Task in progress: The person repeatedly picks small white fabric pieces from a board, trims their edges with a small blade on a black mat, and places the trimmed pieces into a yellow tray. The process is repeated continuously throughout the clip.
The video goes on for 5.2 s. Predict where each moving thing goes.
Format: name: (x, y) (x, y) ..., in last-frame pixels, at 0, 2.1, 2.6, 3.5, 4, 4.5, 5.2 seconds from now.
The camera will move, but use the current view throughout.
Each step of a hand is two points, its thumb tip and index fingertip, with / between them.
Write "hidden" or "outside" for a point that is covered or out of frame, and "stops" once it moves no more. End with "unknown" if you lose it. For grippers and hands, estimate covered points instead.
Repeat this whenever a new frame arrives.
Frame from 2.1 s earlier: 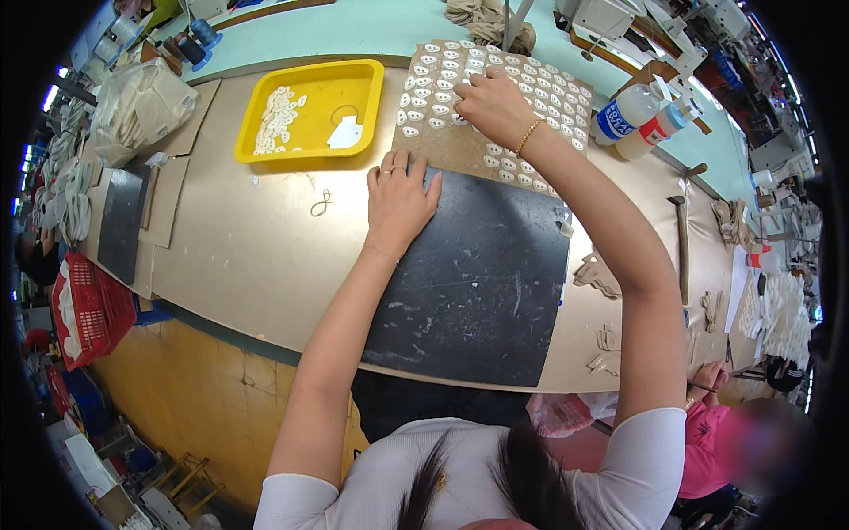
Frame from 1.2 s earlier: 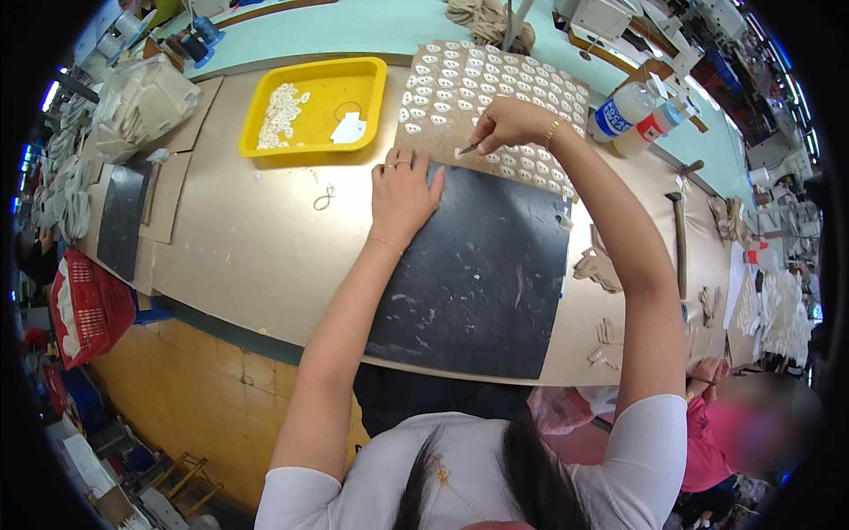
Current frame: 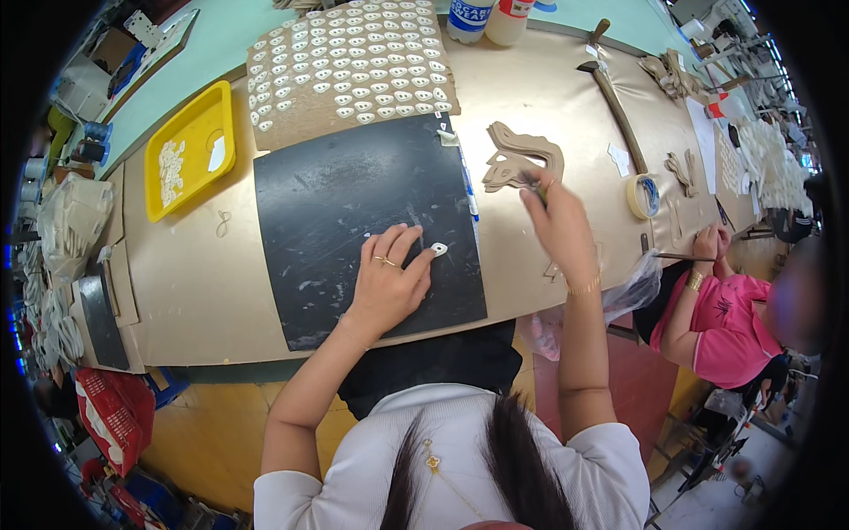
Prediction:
green-handled thread snips: (533, 183) (474, 238) (476, 244) (472, 242) (466, 238) (464, 233) (481, 131)
beige U-shaped leather cutout: (531, 152) (484, 236) (491, 222) (492, 220) (496, 212) (492, 201) (476, 219)
left hand: (420, 268)/(429, 251) (431, 296)/(432, 264) (429, 288)/(432, 259) (431, 287)/(438, 259) (429, 290)/(435, 256) (427, 282)/(436, 249) (426, 282)/(432, 243)
right hand: (517, 193)/(522, 182) (451, 244)/(461, 244) (450, 248)/(463, 237) (452, 247)/(463, 241) (451, 244)/(462, 234) (450, 244)/(460, 225) (459, 133)/(468, 128)

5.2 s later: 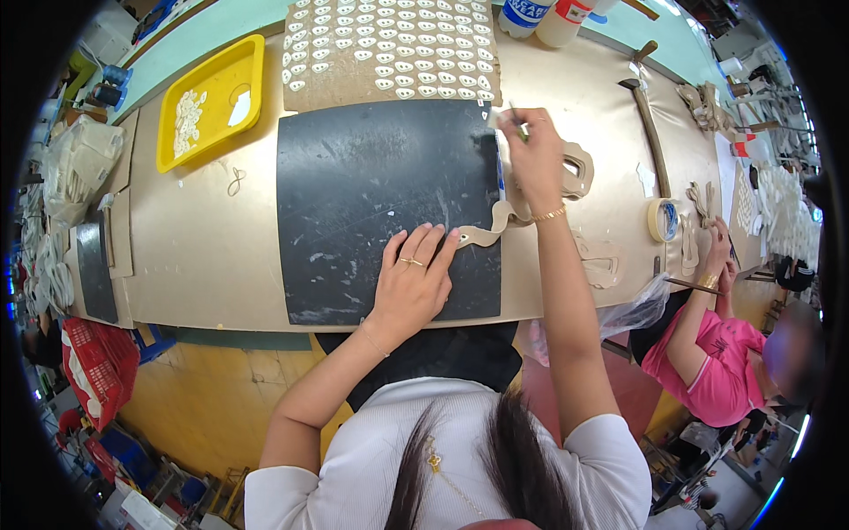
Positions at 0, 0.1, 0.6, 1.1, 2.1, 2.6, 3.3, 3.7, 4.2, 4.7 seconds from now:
green-handled thread snips: (520, 127) (534, 147) (489, 238) (541, 214) (552, 219) (522, 255) (522, 259) (534, 256) (527, 263) (529, 261)
small white fabric piece: (463, 237) (464, 238) (465, 237) (467, 237) hidden hidden hidden (448, 275) stops
beige U-shaped leather cutout: (503, 215) (502, 214) (517, 210) (507, 219) (509, 219) (516, 240) (508, 238) (508, 242) (506, 249) (493, 254)
left hand: (442, 270)/(455, 232) (441, 274)/(454, 235) (444, 278)/(456, 241) (445, 275)/(462, 243) (451, 270)/(464, 238) (455, 272)/(461, 255) (449, 300)/(463, 272) (434, 301)/(441, 272) (427, 302)/(443, 278) (417, 291)/(428, 263)
right hand: (497, 125)/(507, 122) (498, 153)/(504, 151) (470, 239)/(479, 225) (507, 210)/(515, 210) (527, 209)/(530, 200) (516, 259)/(517, 242) (510, 263)/(520, 228) (507, 252)/(534, 220) (508, 261)/(517, 245) (515, 250)/(515, 241)

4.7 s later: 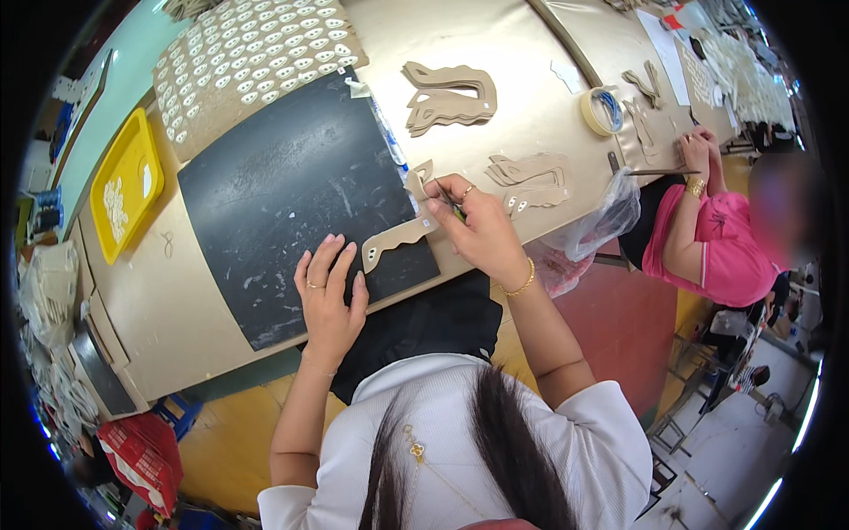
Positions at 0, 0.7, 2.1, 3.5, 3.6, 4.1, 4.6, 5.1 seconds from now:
green-handled thread snips: (454, 207) (584, 202) hidden (391, 206) (391, 207) (412, 193) (468, 112) (427, 190)
small white fabric piece: (373, 253) (490, 218) hidden hidden hidden hidden hidden hidden
small white fabric piece: (223, 81) (223, 81) (232, 78) (372, 205) stops
beige U-shaped leather cutout: (422, 212) (528, 188) (541, 184) stops
beige U-shaped leather cutout: hidden hidden hidden (443, 92) (443, 92) (443, 92) (456, 90) (410, 191)
left hand: (356, 277)/(353, 247) (358, 278)/(358, 248) (237, 155)/(215, 145) (375, 246)/(375, 220) (376, 244)/(374, 217) (367, 244)/(369, 217) (355, 246)/(353, 219) (354, 258)/(349, 231)
right hand: (432, 201)/(431, 192) (556, 185)/(556, 179) (241, 64)/(241, 65) (390, 213)/(401, 208) (389, 213)/(400, 208) (402, 196)/(408, 181) (453, 116)/(462, 104) (392, 205)/(400, 205)

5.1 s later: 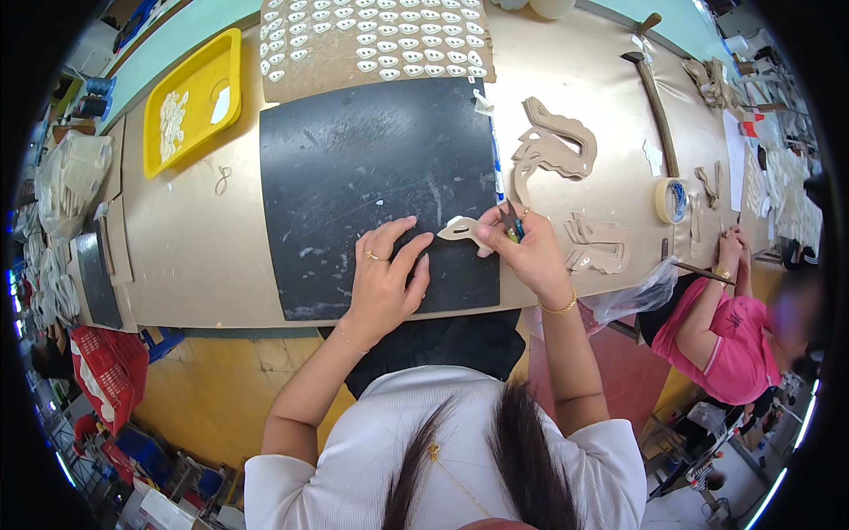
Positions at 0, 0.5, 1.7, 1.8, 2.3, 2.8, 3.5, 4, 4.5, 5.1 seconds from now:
green-handled thread snips: (512, 223) (502, 224) (493, 220) (488, 219) (492, 209) (498, 208) (533, 220) (534, 215) (589, 234) (626, 254)
small white fabric piece: (456, 224) (456, 224) (460, 226) (458, 226) (462, 225) (458, 225) (457, 243) (457, 256) (507, 252) hidden
beige U-shaped leather cutout: (501, 220) (499, 220) (503, 213) (505, 209) (502, 204) (500, 211) (503, 214) (504, 224) (547, 231) (590, 246)
left hand: (421, 261)/(427, 235) (434, 263)/(442, 234) (440, 253)/(449, 231) (441, 253)/(449, 231) (446, 254)/(452, 230) (441, 250)/(450, 226) (444, 275)/(459, 252) (439, 277)/(450, 240) (438, 280)/(462, 257) (439, 276)/(458, 255)
right hand: (477, 225)/(482, 226) (473, 226)/(479, 228) (473, 227)/(485, 217) (474, 226)/(489, 209) (463, 218)/(492, 205) (471, 205)/(499, 192) (511, 217)/(517, 208) (507, 211)/(513, 204) (563, 233)/(562, 219) (597, 244)/(600, 240)

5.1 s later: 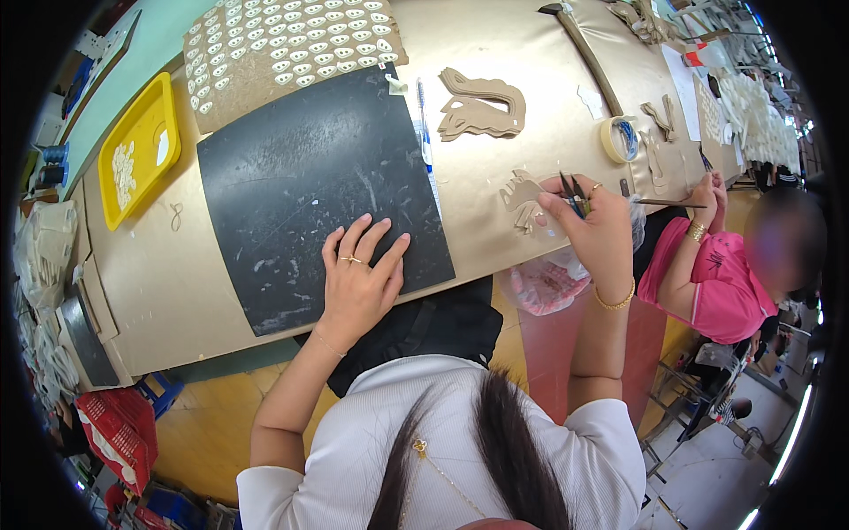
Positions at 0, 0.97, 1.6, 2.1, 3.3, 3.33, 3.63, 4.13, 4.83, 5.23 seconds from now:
green-handled thread snips: (576, 199) (515, 138) (233, 72) hidden (238, 70) (237, 70) (259, 86) (307, 121) (392, 189) (449, 148)
small white fabric piece: (222, 83) (222, 83) (222, 83) (222, 83) (225, 88) (225, 86) (227, 85) (235, 84) (376, 193) (376, 212)
left hand: (392, 264)/(405, 239) (292, 174)/(284, 142) (247, 130)/(236, 125) (249, 127)/(237, 125) (250, 131)/(239, 126) (250, 131)/(240, 126) (248, 129)/(238, 127) (248, 127)/(239, 126) (259, 146)/(243, 122) (373, 245)/(378, 219)
right hand: (541, 195)/(545, 191) (490, 139)/(510, 122) (236, 60)/(232, 64) (228, 65)/(233, 65) (246, 62)/(245, 60) (241, 62)/(243, 61) (230, 68)/(236, 67) (220, 67)/(226, 64) (403, 184)/(410, 180) (397, 211)/(400, 211)

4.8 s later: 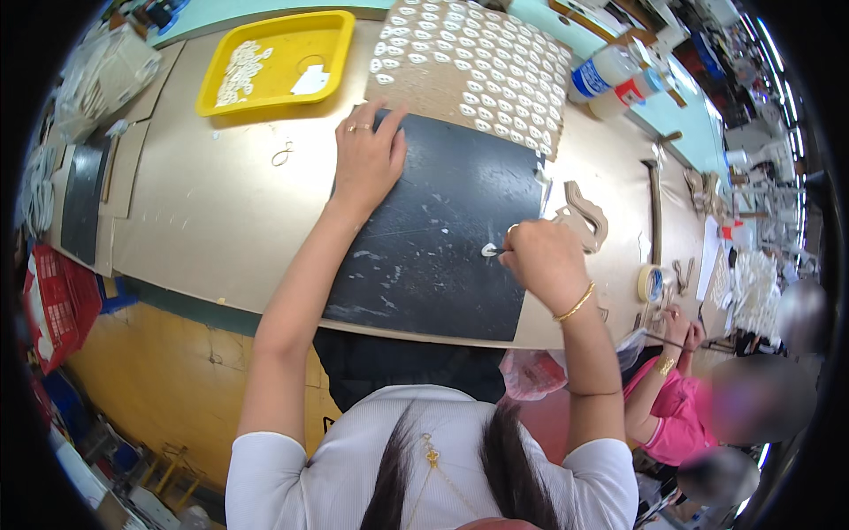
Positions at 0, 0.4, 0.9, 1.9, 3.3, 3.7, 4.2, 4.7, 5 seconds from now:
green-handled thread snips: (501, 252) (549, 242) (595, 232) (584, 249) (510, 261) (509, 258) (502, 252) (501, 257) (492, 291)
small white fabric piece: (490, 249) (480, 262) stops
beige U-shaped leather cutout: (584, 217) (584, 217) (580, 217) (574, 225) (526, 254) (524, 252) (527, 249) (525, 249) (527, 257)
left hand: (407, 147)/(410, 118) (455, 286)/(474, 268) (454, 279)/(471, 264) (440, 288)/(456, 272) (457, 286)/(471, 270) (453, 283)/(471, 271) (447, 291)/(472, 270) stops
right hand: (513, 253)/(519, 253) (497, 270)/(498, 271) (575, 231)/(581, 227) (557, 243)/(551, 240) (489, 266)/(497, 266) (491, 266)/(498, 266) (491, 260)/(498, 260) (488, 265)/(502, 248) (491, 285)/(491, 261)

